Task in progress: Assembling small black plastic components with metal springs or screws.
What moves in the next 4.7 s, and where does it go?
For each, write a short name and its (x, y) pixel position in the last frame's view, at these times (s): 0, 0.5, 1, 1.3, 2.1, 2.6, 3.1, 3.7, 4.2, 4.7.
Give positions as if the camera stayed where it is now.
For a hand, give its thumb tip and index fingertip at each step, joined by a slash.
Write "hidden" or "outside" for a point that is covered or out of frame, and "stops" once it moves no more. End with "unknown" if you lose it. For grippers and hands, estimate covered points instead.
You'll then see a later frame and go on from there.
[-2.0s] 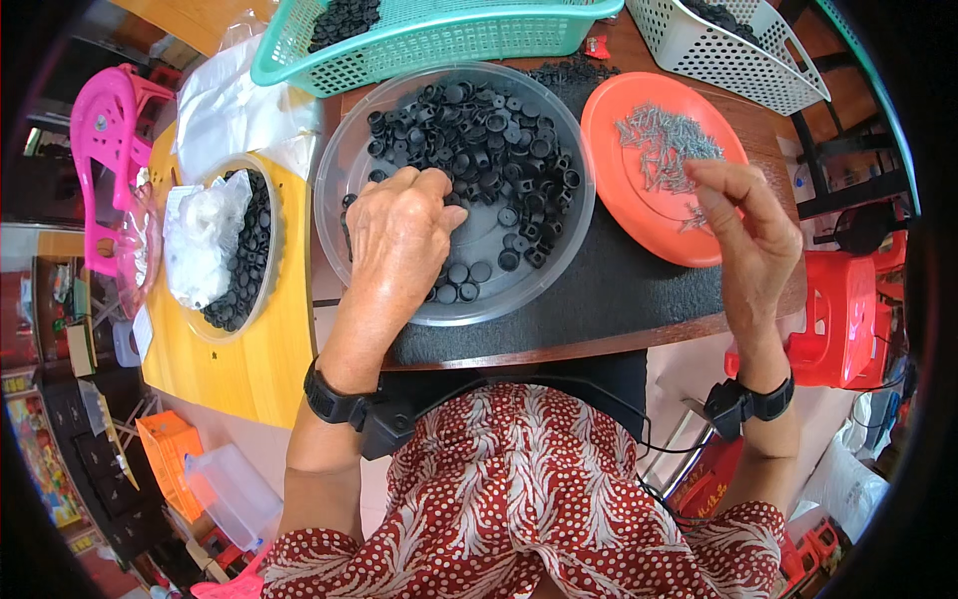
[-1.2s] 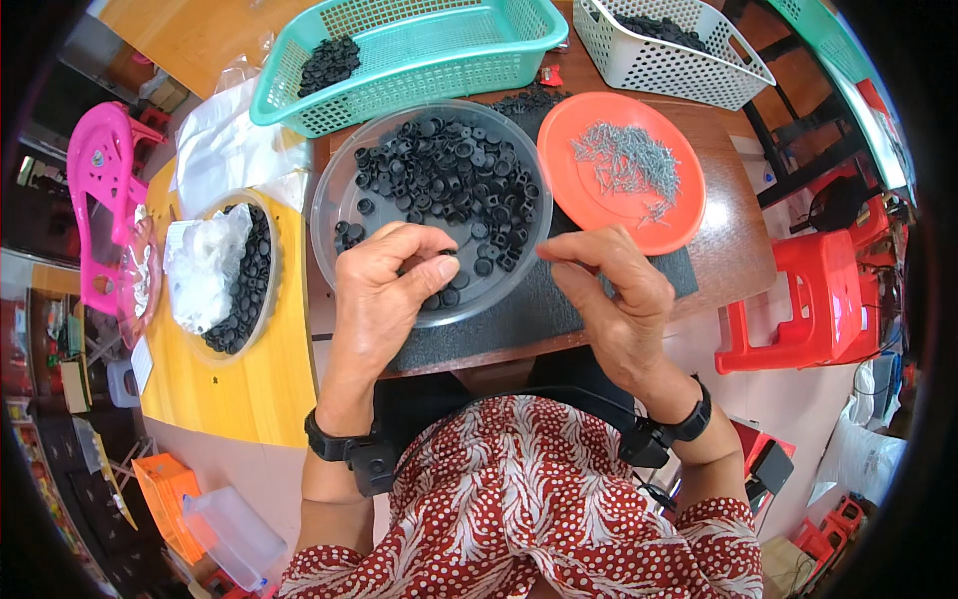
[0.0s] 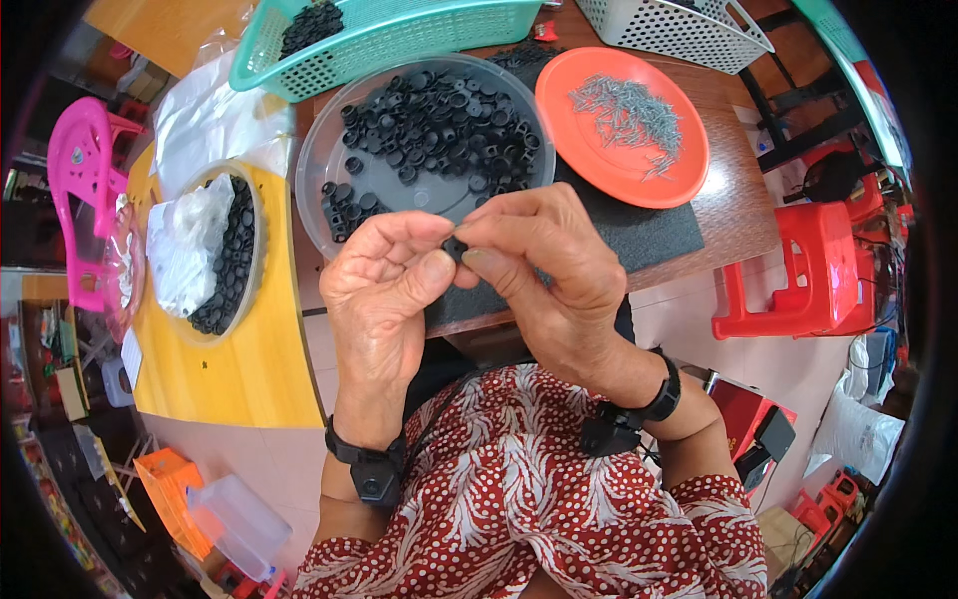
small black plastic disc: (454, 247) (457, 261) (431, 250) (434, 253) (435, 257) stops
left hand: (447, 257)/(436, 223) (452, 272)/(441, 243) (428, 254)/(419, 236) (433, 261)/(419, 238) (438, 269)/(421, 243) stops
right hand: (479, 259)/(480, 238) (495, 264)/(490, 248) (613, 141)/(598, 133) (623, 144)/(608, 135) (634, 156)/(614, 146) (659, 170)/(651, 160) (645, 160)/(635, 149) (655, 185)/(645, 179) (650, 186)/(647, 179) (654, 163)/(653, 154)

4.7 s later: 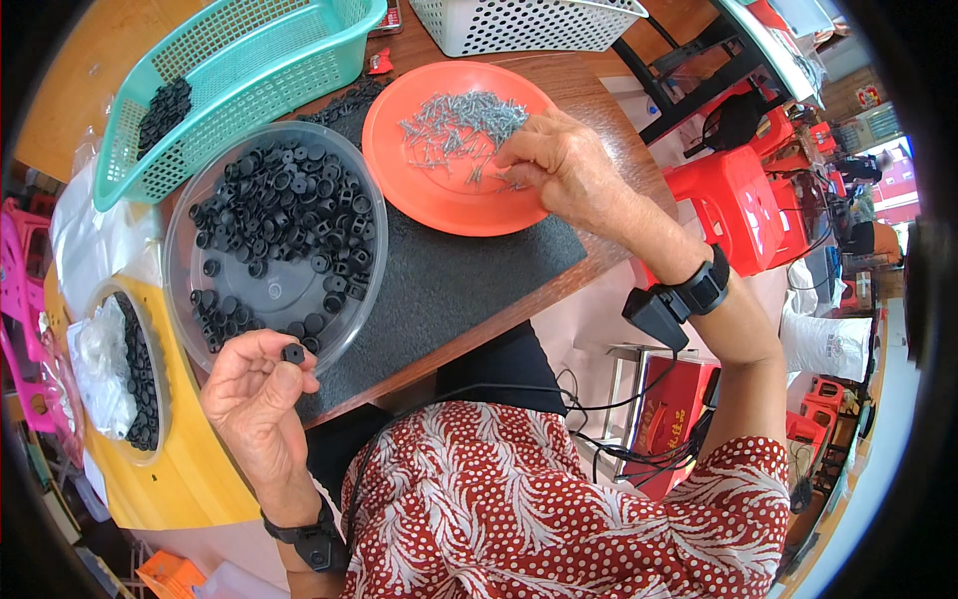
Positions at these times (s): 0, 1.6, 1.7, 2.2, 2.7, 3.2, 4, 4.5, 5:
small black plastic disc: (293, 353) (297, 359) (299, 357) (291, 368) (300, 370) (302, 364) (239, 361) (207, 357) (237, 343)
small metal spring pin: hidden (475, 191) (445, 224) (300, 368) (304, 370) (308, 365) (246, 354) (213, 349) (244, 331)
round black plastic cap: hidden hidden hidden hidden hidden hidden hidden (253, 311) (264, 353)
left hand: (294, 363)/(279, 341) (293, 371)/(282, 344) (295, 369)/(285, 340) (296, 385)/(274, 349) (307, 388)/(283, 351) (310, 380)/(287, 350) (239, 369)/(227, 350) (207, 366)/(197, 348) (241, 351)/(226, 328)
right hand: (515, 172)/(512, 162) (490, 190)/(493, 187) (465, 219)/(465, 212) (328, 364)/(325, 353) (328, 358)/(325, 352) (335, 361)/(336, 355) (287, 271)/(273, 259) (270, 310)/(269, 295) (265, 345)/(259, 327)

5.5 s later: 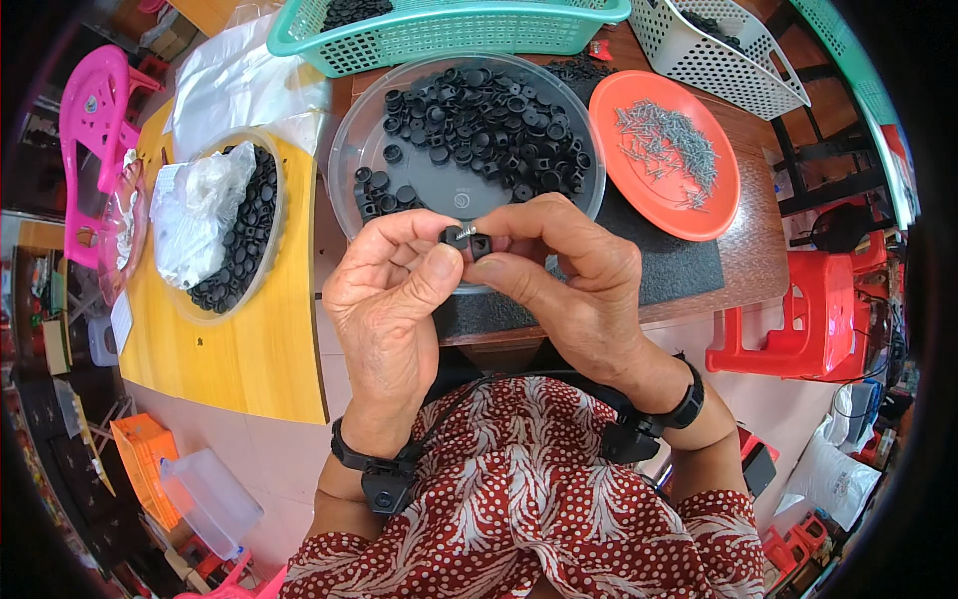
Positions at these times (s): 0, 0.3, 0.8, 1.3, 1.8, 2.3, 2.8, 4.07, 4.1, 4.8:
small black plastic disc: (452, 237) (462, 245) (486, 263) (483, 263) (477, 262) (474, 262) (475, 263) (486, 272) (486, 270) (495, 270)
small metal spring pin: (467, 232) (479, 240) (501, 256) (495, 257) (491, 253) (489, 253) (485, 256) hidden hidden hidden
round black plastic cap: (479, 246) (508, 245) (510, 248) (506, 251) (498, 248) (495, 247) (492, 251) (495, 265) stops
left hand: (451, 248)/(437, 215) (465, 261)/(447, 225) (495, 279)/(465, 245) (496, 275)/(467, 243) (492, 274)/(463, 247) (487, 274)/(452, 242) (488, 273)/(459, 247) (501, 286)/(475, 239) (501, 287)/(476, 240) (515, 293)/(490, 246)
right hand: (489, 274)/(490, 238) (521, 263)/(507, 221) (521, 270)/(512, 220) (516, 279)/(510, 226) (512, 270)/(500, 222) (512, 262)/(498, 222) (509, 265)/(495, 226) (515, 259)/(507, 239) (515, 259)/(507, 241) (521, 263)/(511, 246)

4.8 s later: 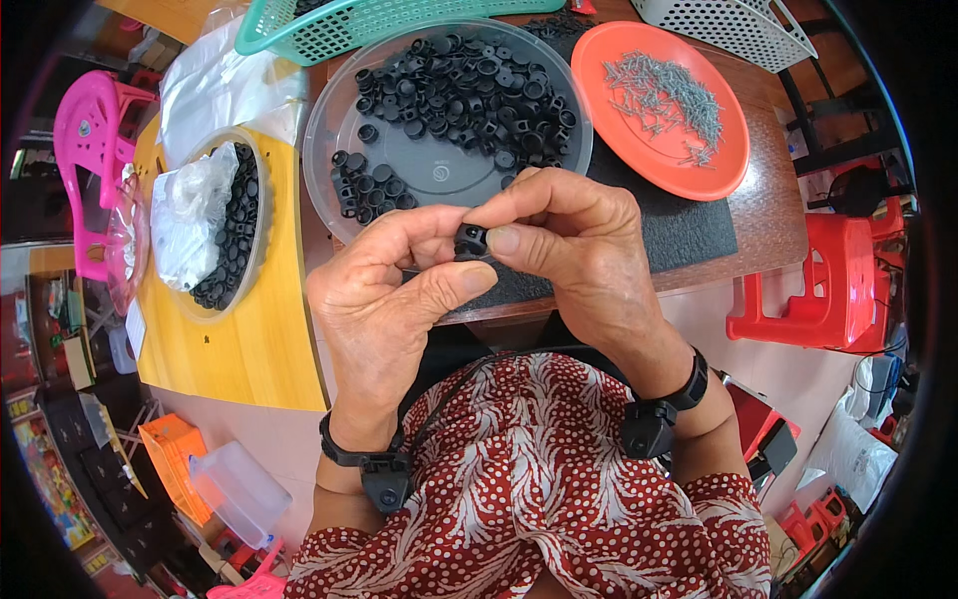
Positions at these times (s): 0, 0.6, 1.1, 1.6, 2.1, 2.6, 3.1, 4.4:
small black plastic disc: (467, 246) (474, 255) (478, 260) (505, 206) hidden hidden hidden hidden
round black plastic cap: (473, 240) (480, 250) (484, 257) (512, 204) hidden hidden hidden hidden
left hand: (491, 269)/(462, 220) (493, 281)/(460, 234) (505, 276)/(458, 261) (524, 253)/(495, 209) (400, 177)/(385, 150) (364, 145)/(358, 114) (392, 150)/(395, 119) (441, 177)/(446, 154)
right hand: (496, 235)/(482, 218) (501, 245)/(493, 227) (502, 253)/(500, 235) (515, 220)/(520, 189) outside (711, 12)/outside (706, 62)/(697, 43) (717, 107)/(707, 88)

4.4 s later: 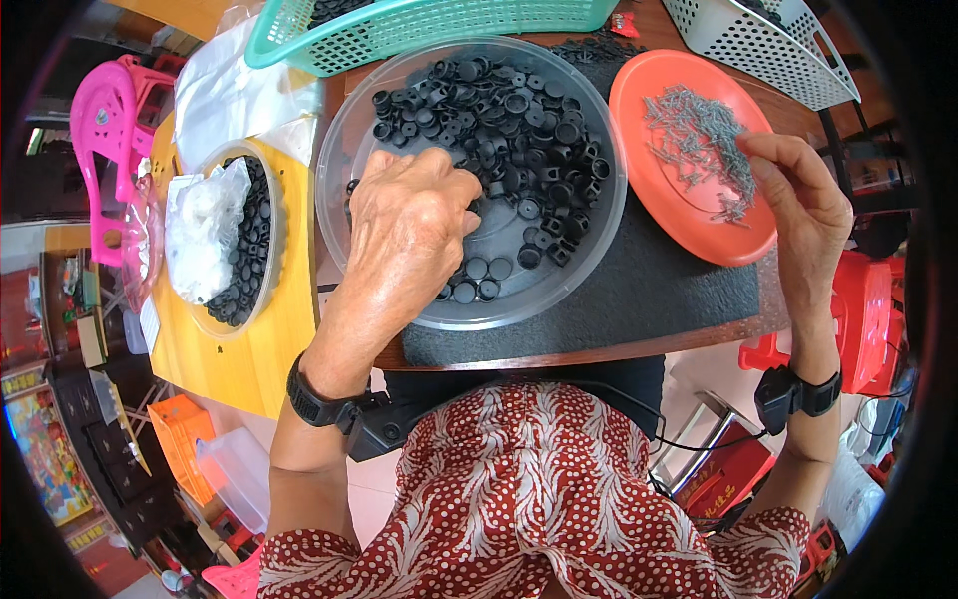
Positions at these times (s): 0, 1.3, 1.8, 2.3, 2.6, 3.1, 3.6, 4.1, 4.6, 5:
small black plastic disc: hidden (496, 266) (516, 282) (476, 274) (479, 269) (480, 269) (479, 269) (519, 259) (470, 260) (480, 281)
small metal spring pin: hidden hidden hidden hidden hidden hidden (699, 183) (543, 276) (490, 293) (500, 292)
left hand: (461, 218)/(468, 196) (490, 277)/(487, 244) (518, 302)/(507, 263) (473, 290)/(458, 256) (475, 285)/(463, 255) (479, 284)/(465, 253) (485, 288)/(466, 251) (525, 281)/(503, 229) (476, 277)/(453, 233) (474, 300)/(468, 250)
right hand: (760, 164)/(753, 142) (521, 261)/(527, 243) (545, 284)/(547, 262) (719, 193)/(715, 182) (709, 193)/(696, 186) (705, 191)/(702, 183) (711, 192)/(709, 177) (563, 283)/(560, 257) (510, 305)/(521, 280) (538, 292)/(546, 271)

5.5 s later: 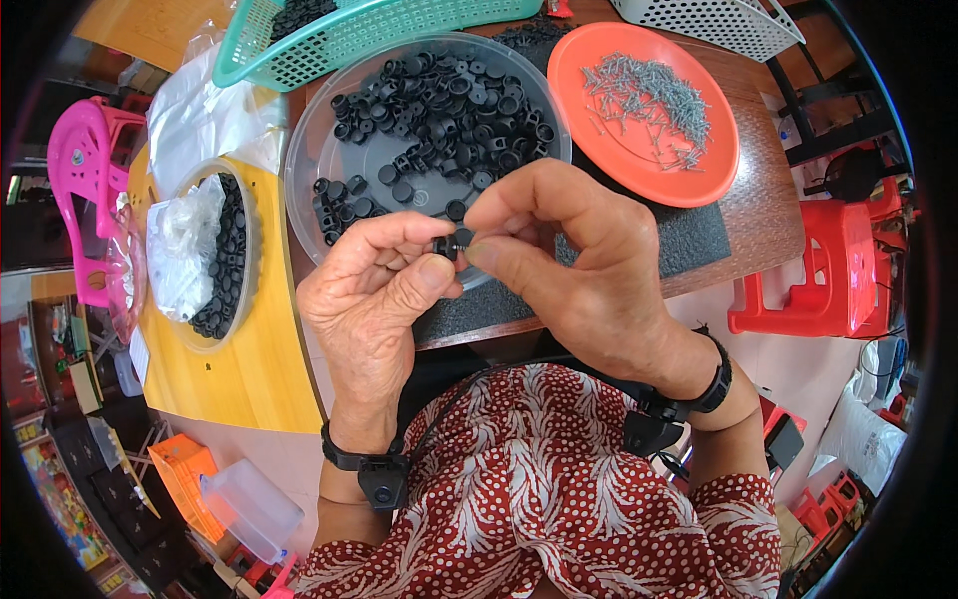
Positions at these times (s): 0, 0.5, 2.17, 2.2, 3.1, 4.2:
small black plastic disc: (445, 247) (449, 253) (382, 240) (381, 240) (384, 248) (402, 249)
small metal spring pin: (461, 249) hidden (397, 234) (397, 232) (399, 242) (421, 243)
round black plastic cap: hidden hidden (438, 202) (434, 199) (424, 245) (445, 235)
left hand: (448, 261)/(433, 222) (453, 267)/(439, 233) (387, 251)/(367, 227) (387, 250)/(366, 226) (377, 257)/(373, 233) (412, 263)/(382, 224)
right hand: (501, 241)/(501, 224) (484, 254)/(484, 223) (456, 210)/(451, 198) (452, 210)/(448, 195) (447, 260)/(433, 234) (464, 239)/(440, 213)

